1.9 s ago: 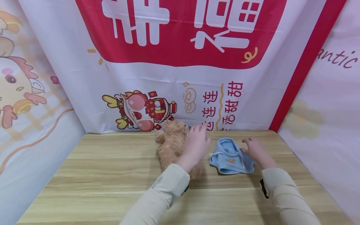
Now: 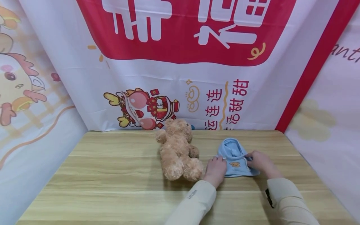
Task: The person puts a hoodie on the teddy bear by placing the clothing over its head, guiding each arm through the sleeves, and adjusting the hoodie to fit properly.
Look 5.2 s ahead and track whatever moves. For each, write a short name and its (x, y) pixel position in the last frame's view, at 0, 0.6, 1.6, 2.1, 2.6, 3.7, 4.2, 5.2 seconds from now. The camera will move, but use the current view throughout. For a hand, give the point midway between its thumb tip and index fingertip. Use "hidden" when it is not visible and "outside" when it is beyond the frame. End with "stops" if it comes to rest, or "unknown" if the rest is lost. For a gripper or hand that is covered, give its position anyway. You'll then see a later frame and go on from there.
tan teddy bear: (178, 149) (178, 149) (178, 149) (178, 149) (178, 149) (178, 149) (178, 149) (174, 156)
small light blue hoodie: (236, 160) (235, 162) (235, 161) (235, 152) (230, 134) (183, 132) (177, 135) (176, 136)
left hand: (220, 165) (222, 167) (220, 163) (219, 151) (219, 137) (170, 126) (165, 133) (163, 137)
right hand: (244, 160) (244, 161) (241, 161) (242, 148) (237, 129) (190, 133) (184, 139) (183, 143)

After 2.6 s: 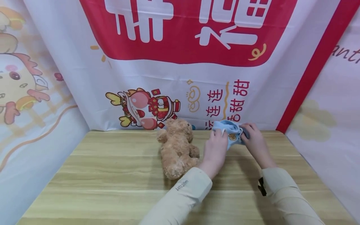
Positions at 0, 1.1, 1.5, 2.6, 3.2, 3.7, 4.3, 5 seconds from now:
tan teddy bear: (178, 149) (178, 149) (178, 149) (175, 155) (176, 155) (182, 156) (190, 158) (192, 163)
small light blue hoodie: (231, 134) (184, 131) (178, 134) (176, 136) (178, 136) (183, 136) (191, 139) (194, 143)
left hand: (220, 137) (171, 126) (166, 132) (164, 137) (165, 139) (171, 141) (178, 144) (182, 150)
right hand: (237, 129) (191, 133) (185, 139) (184, 142) (186, 141) (190, 139) (199, 141) (202, 145)

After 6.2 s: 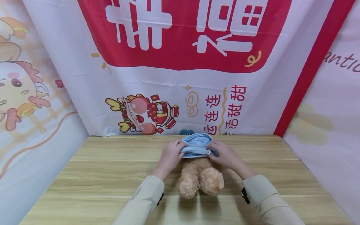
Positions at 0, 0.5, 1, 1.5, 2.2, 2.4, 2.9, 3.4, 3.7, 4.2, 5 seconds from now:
tan teddy bear: (197, 166) (203, 167) (206, 164) (206, 164) (206, 164) (205, 163) (202, 163) (200, 164) (198, 166) (192, 165) (195, 170)
small light blue hoodie: (196, 146) (203, 145) (203, 144) (207, 135) (209, 137) (206, 138) (200, 140) (197, 142) (195, 143) (191, 133) (193, 127)
left hand: (185, 148) (189, 144) (190, 143) (194, 132) (195, 133) (193, 135) (188, 142) (185, 146) (183, 143) (180, 130) (179, 127)
right hand: (204, 152) (213, 137) (211, 142) (214, 129) (216, 133) (214, 135) (209, 136) (205, 137) (202, 138) (197, 131) (200, 128)

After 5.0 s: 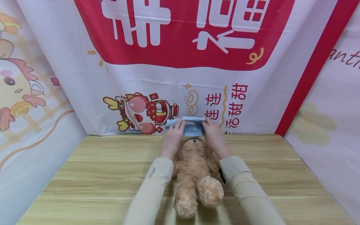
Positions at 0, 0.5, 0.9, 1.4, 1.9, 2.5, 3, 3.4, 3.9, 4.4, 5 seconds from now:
small light blue hoodie: (192, 127) (194, 134) (194, 135) (194, 136) (195, 134) (194, 136) stops
left hand: (179, 127) (181, 134) (181, 141) (181, 139) (182, 135) (180, 141) (180, 147) (186, 146) (188, 148) (189, 152) (183, 151)
right hand: (200, 127) (204, 134) (201, 135) (201, 136) (203, 134) (201, 145) (203, 147) (204, 147) (199, 148) (198, 149) (199, 152)

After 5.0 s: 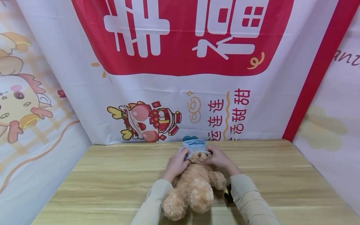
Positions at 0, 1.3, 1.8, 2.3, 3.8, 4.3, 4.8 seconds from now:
small light blue hoodie: (196, 146) (196, 149) (195, 149) (199, 151) (198, 148) (200, 152) (199, 154)
left hand: (187, 159) (188, 159) (188, 160) (191, 159) (193, 155) stops

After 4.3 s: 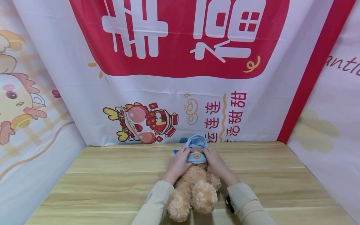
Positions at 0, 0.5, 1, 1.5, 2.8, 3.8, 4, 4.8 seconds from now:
left hand: (191, 156) (190, 157) (185, 157) (182, 160) (187, 158) stops
right hand: (201, 156) (202, 157) (204, 157) (200, 157) (195, 147) (193, 152) (193, 153) (197, 152)

